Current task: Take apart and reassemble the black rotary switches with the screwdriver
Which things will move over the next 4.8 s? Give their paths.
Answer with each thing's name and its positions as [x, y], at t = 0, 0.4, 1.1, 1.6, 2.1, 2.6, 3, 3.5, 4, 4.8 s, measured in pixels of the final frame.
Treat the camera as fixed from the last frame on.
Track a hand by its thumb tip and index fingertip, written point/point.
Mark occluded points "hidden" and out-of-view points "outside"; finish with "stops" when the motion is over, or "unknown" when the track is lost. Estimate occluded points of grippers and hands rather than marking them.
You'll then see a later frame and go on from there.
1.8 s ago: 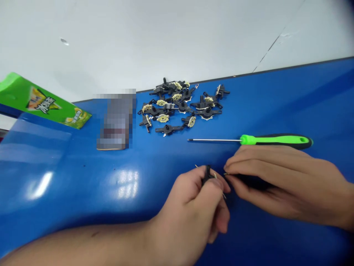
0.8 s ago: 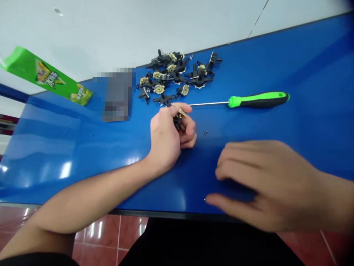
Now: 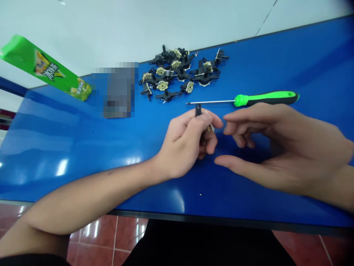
black switch housing: [200, 117] [214, 126] [204, 127] [212, 120] [197, 129] [190, 134] [184, 126] stops
yellow contact plate: [210, 123] [224, 131] [228, 125] hidden hidden hidden [226, 127] stops
black switch rotor: hidden hidden hidden hidden [216, 125] [212, 134] [212, 143] [202, 136] [194, 128] [198, 138]
small copper contact: hidden hidden hidden hidden hidden hidden hidden [214, 129] [209, 141] hidden
left hand: [211, 110]/[218, 128] [230, 124]/[233, 147] [218, 108]/[225, 127] [230, 111]/[234, 129] [206, 131]/[201, 129] [196, 141]/[194, 126] [198, 149]/[212, 141] [196, 141]/[209, 133] [187, 131]/[200, 122] [203, 143]/[206, 136]
right hand: [217, 149]/[220, 129] [219, 135]/[219, 124] [224, 129]/[227, 117] [226, 121]/[217, 131] [223, 128]/[215, 127] [221, 133]/[210, 135] [217, 143]/[206, 149] [227, 123]/[214, 122] [218, 140]/[208, 142] unknown

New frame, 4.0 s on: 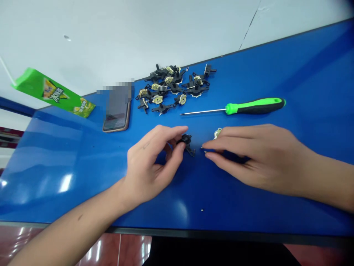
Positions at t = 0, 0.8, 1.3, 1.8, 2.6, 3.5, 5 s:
black switch rotor: [186, 140] [191, 149] [195, 153] [189, 147] [191, 148] [192, 148] [185, 154]
left hand: [181, 143]/[192, 134] [197, 154]/[199, 146] [205, 160]/[204, 155] [197, 155]/[197, 147] [195, 150]/[200, 149] [196, 152]/[200, 149] [204, 156]/[197, 160]

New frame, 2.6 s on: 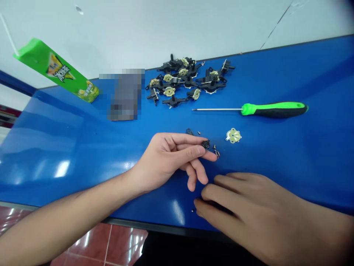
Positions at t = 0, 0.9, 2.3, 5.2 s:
black switch housing: [190, 132] [190, 132] [190, 132] [213, 151]
black switch rotor: [206, 144] [206, 145] [203, 149] [220, 152]
left hand: [210, 147]/[216, 146] [210, 149]/[215, 146] [231, 153]/[214, 157] [235, 154]/[215, 151]
right hand: [209, 206]/[204, 208] [201, 224]/[195, 219] [214, 151]/[209, 155] unknown

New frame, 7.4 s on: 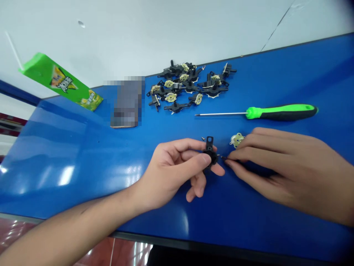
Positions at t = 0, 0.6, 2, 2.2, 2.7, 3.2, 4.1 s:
black switch housing: [210, 155] [216, 161] [214, 158] [214, 159] [216, 163] [215, 160] [218, 162]
small copper contact: [225, 161] [226, 165] [232, 160] [231, 164] [219, 166] [217, 165] [216, 166]
left hand: [223, 154]/[216, 153] [223, 165]/[222, 159] [221, 162]/[220, 156] [221, 164]/[222, 157] [226, 172]/[235, 164] [243, 187]/[226, 165] [236, 180]/[234, 170]

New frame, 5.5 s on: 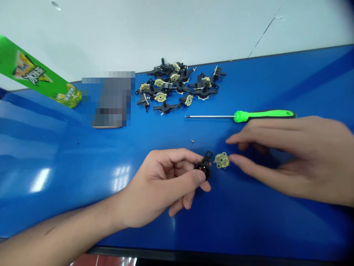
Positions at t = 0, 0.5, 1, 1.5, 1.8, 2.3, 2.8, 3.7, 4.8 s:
black switch housing: [204, 168] [202, 165] [199, 159] [199, 159] [201, 158] [204, 157] [205, 159] [206, 161] [200, 161]
yellow contact plate: [222, 160] [226, 164] [228, 154] [233, 156] [223, 165] [208, 164] [207, 165] [205, 167] [198, 167]
small copper contact: [203, 169] [201, 166] [198, 160] [198, 161] [201, 158] hidden hidden hidden hidden
left hand: [214, 171]/[208, 167] [212, 168]/[205, 168] [209, 160]/[204, 160] [208, 159]/[204, 162] [208, 166]/[206, 154] [211, 172]/[216, 156] [217, 183]/[215, 163] [234, 180]/[212, 169] [223, 179]/[205, 164]
right hand: [233, 154]/[230, 147] [226, 166]/[233, 167] [224, 151]/[224, 152] [226, 158]/[228, 148] [216, 166]/[227, 162] [207, 171]/[218, 169] [203, 165]/[224, 175] [204, 166]/[215, 166] [214, 139]/[208, 139]

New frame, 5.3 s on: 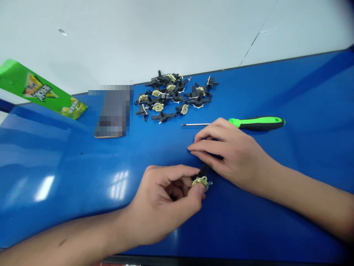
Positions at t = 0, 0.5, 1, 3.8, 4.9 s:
black switch housing: [202, 178] [201, 176] [202, 177] [194, 179] [191, 168]
yellow contact plate: [201, 184] [200, 180] [201, 182] [199, 178] [195, 170]
small silver screw: [185, 152] [185, 152] [185, 152] [202, 174] hidden
left hand: [212, 189]/[208, 194] [209, 185]/[208, 192] [210, 185]/[211, 190] [200, 186]/[203, 192] [216, 189]/[200, 187]
right hand: [195, 148]/[191, 153] [195, 153]/[189, 152] [188, 155]/[189, 159] [223, 189]/[202, 185] [213, 164]/[195, 168]

